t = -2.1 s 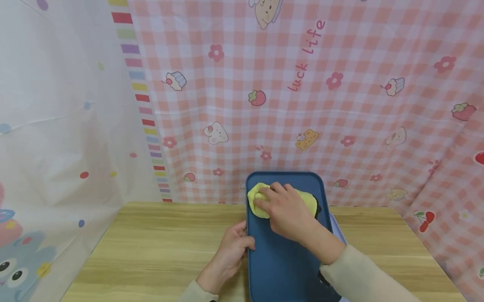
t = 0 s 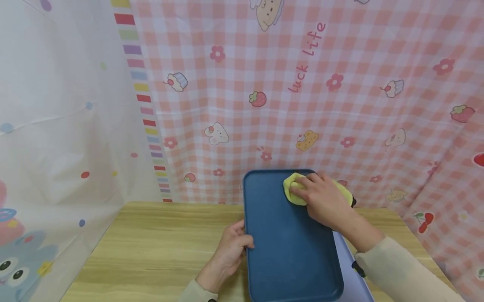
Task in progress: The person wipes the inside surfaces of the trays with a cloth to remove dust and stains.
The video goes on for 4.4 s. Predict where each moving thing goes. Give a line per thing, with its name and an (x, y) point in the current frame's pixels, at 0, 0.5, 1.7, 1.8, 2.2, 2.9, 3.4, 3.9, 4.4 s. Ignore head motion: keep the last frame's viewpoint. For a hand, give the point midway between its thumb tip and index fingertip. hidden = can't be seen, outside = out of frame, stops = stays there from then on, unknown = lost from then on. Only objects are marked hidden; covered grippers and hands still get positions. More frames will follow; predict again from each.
yellow cloth: (317, 190) (318, 201) (320, 231) (321, 233) (322, 245) (322, 262) (323, 272) (323, 280) (330, 281)
right hand: (294, 192) (296, 202) (299, 231) (299, 234) (299, 245) (299, 260) (297, 271) (290, 291) (296, 293)

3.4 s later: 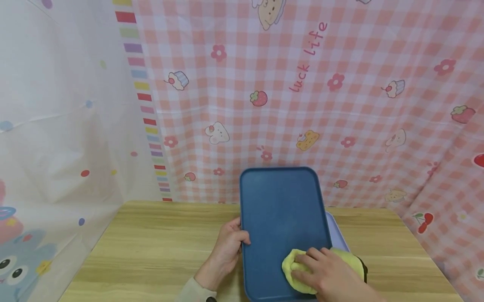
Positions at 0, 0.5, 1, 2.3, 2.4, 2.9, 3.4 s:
dark blue tray: (285, 231) (284, 230) (284, 229) (282, 228) (282, 227) (271, 228) (253, 232)
yellow cloth: (323, 272) (323, 280) (330, 280) (350, 276) (351, 276) (364, 267) (366, 251)
left hand: (252, 228) (251, 228) (250, 227) (249, 228) (248, 228) (237, 225) (221, 227)
right hand: (297, 270) (290, 291) (296, 292) (313, 289) (314, 289) (330, 269) (352, 248)

